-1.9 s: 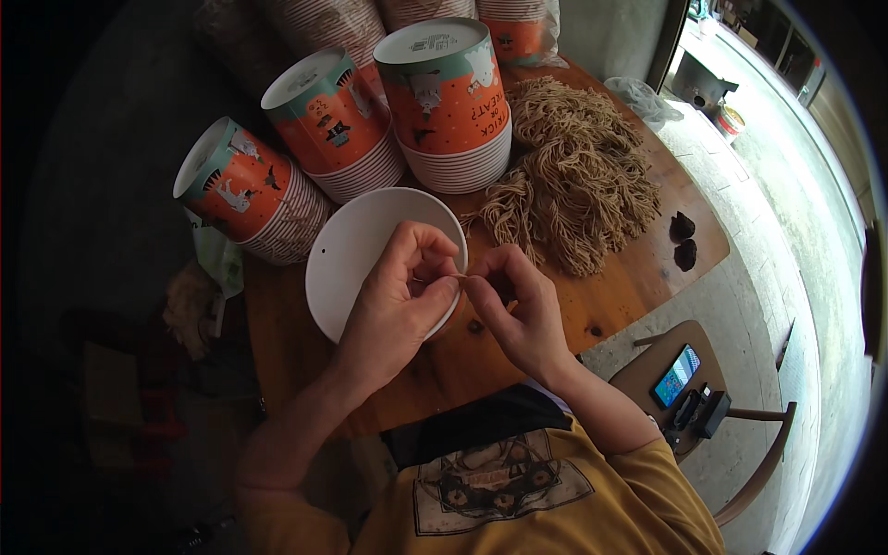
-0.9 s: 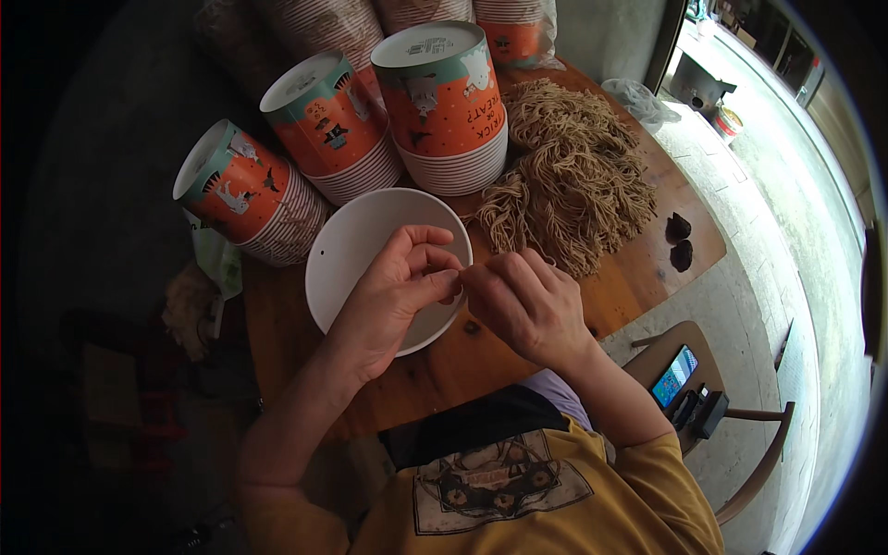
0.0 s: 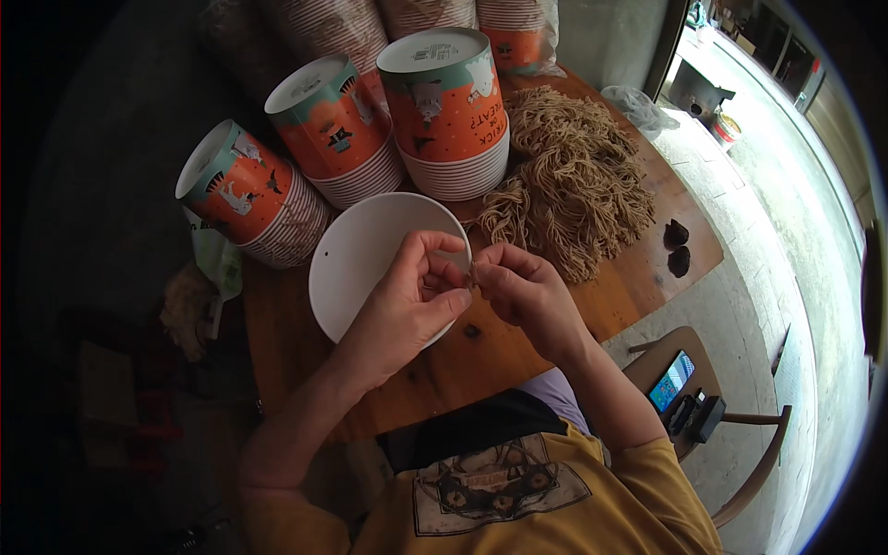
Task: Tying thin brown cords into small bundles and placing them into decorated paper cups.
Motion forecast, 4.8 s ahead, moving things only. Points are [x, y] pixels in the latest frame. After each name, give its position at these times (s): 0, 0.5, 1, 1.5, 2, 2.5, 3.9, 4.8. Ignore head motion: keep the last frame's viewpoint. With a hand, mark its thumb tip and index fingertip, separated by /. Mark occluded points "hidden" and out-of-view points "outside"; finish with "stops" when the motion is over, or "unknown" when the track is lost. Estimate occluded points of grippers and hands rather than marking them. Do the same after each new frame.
orange paper cup with white interior: [377, 259] [377, 259] [377, 259] [377, 259] [377, 259] [377, 267] [399, 269] [383, 249]
thin brown cord: [472, 282] [471, 282] [465, 286] [467, 286] [469, 291] [467, 305] [513, 343] [443, 247]
left hand: [466, 291]/[461, 251] [458, 286]/[455, 256] [449, 277]/[445, 271] [444, 273]/[440, 270] [451, 279]/[443, 274] [438, 330]/[435, 297] [393, 349]/[410, 328] [296, 264]/[316, 248]
right hand: [482, 266]/[478, 273] [485, 269]/[485, 273] [482, 282]/[482, 288] [477, 292]/[482, 283] [474, 300]/[484, 288] [496, 296]/[493, 279] [430, 423]/[407, 413] [636, 223]/[603, 220]

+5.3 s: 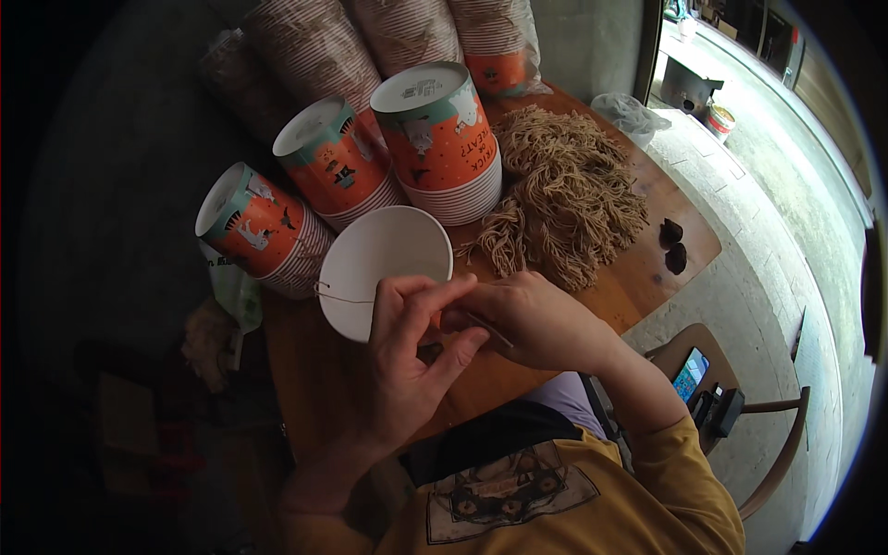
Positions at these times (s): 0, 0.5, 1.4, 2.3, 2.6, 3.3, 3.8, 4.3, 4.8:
orange paper cup with white interior: [383, 264] [383, 264] [395, 274] [392, 291] [392, 291] [391, 293] [390, 305] [379, 292] [384, 291]
thin brown cord: [364, 302] [401, 296] [439, 260] [402, 265] [403, 266] [407, 289] [440, 307] [369, 300] [370, 306]
left hand: [481, 340]/[470, 282] [476, 347]/[473, 340] [420, 323]/[423, 281] [376, 341]/[396, 276] [381, 347]/[402, 282] [430, 314]/[440, 302] [416, 297]/[417, 302] [451, 278]/[456, 279] [463, 289]/[470, 284]
right hand: [465, 335]/[453, 317] [469, 356]/[463, 335] [516, 240]/[508, 249] [437, 307]/[443, 301] [438, 311]/[442, 303] [457, 319]/[457, 308] [485, 319]/[486, 311] [448, 292]/[456, 278] [440, 289]/[448, 279]

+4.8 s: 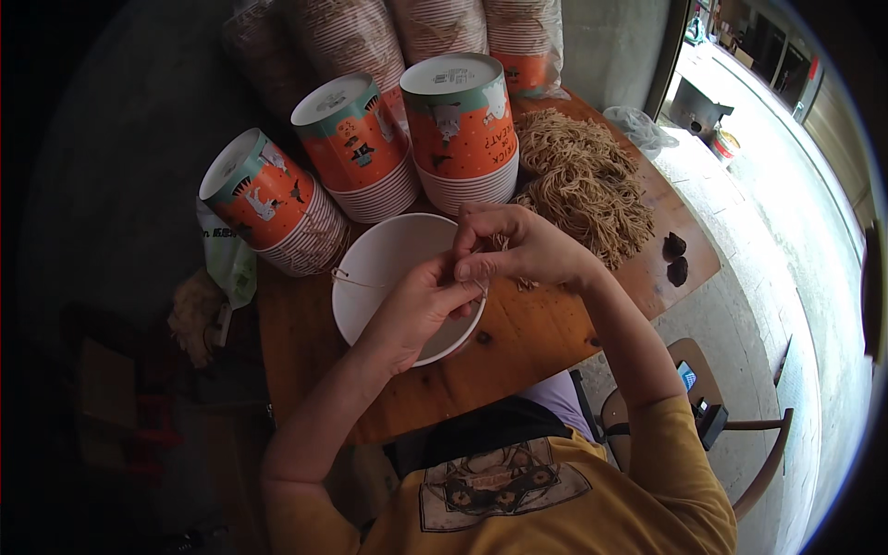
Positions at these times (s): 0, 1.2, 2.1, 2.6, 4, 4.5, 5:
thin brown cord: [383, 287] [473, 261] [478, 284] [482, 295] [405, 270] [395, 268] [418, 263]
left hand: [479, 279]/[485, 275] [476, 279]/[483, 276] [484, 294]/[480, 262] [483, 303]/[480, 260] [467, 296]/[461, 281] [454, 285]/[457, 277] [459, 298]/[465, 276]
right hand: [459, 276]/[466, 267] [472, 312]/[490, 304] [497, 284]/[482, 267] [500, 304]/[515, 292] [488, 293]/[488, 280] [484, 292]/[489, 279] [480, 289]/[487, 278]

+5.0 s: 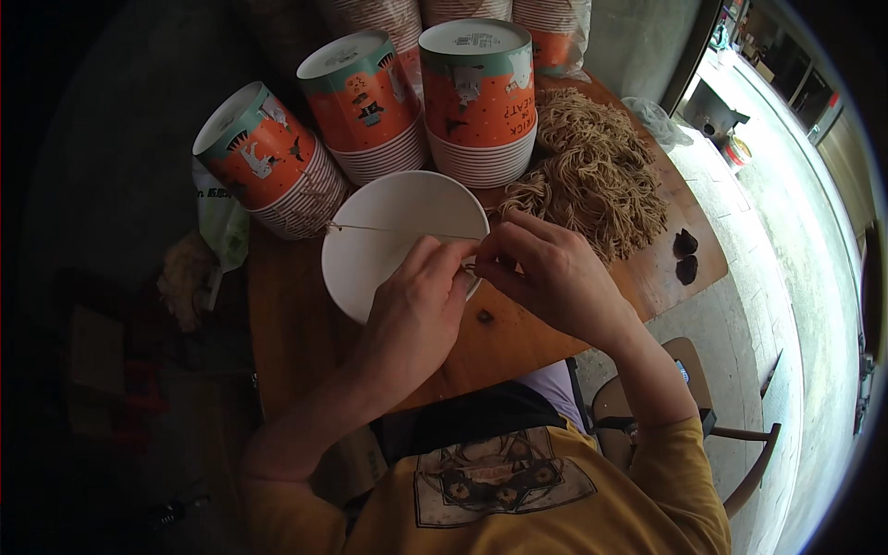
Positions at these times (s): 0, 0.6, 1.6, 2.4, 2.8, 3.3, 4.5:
thin brown cord: [423, 233] [403, 241] [394, 237] [404, 242] [409, 241] [413, 244] [427, 247]
left hand: [465, 275]/[473, 252] [468, 265]/[461, 256] [473, 261]/[468, 221] [485, 265]/[480, 220] [480, 268]/[478, 218] [482, 272]/[479, 230] [487, 300]/[489, 268]
right hand: [489, 267]/[497, 257] [489, 275]/[497, 260] [500, 267]/[502, 257] [494, 268]/[500, 253] [498, 250]/[496, 246] [499, 244]/[499, 237] [499, 295]/[514, 258]

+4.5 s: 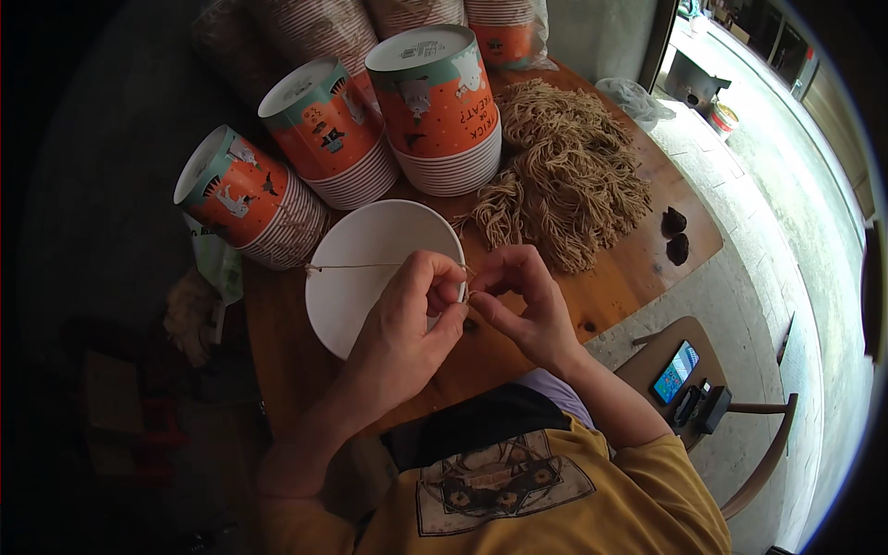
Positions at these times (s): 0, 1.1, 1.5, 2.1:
thin brown cord: [395, 265] [434, 263] [425, 261] [377, 247]
left hand: [461, 310]/[457, 278] [458, 314]/[455, 298] stops
right hand: [475, 303]/[485, 264] [513, 253]/[495, 273] [511, 254]/[505, 269] [482, 274]/[483, 285]

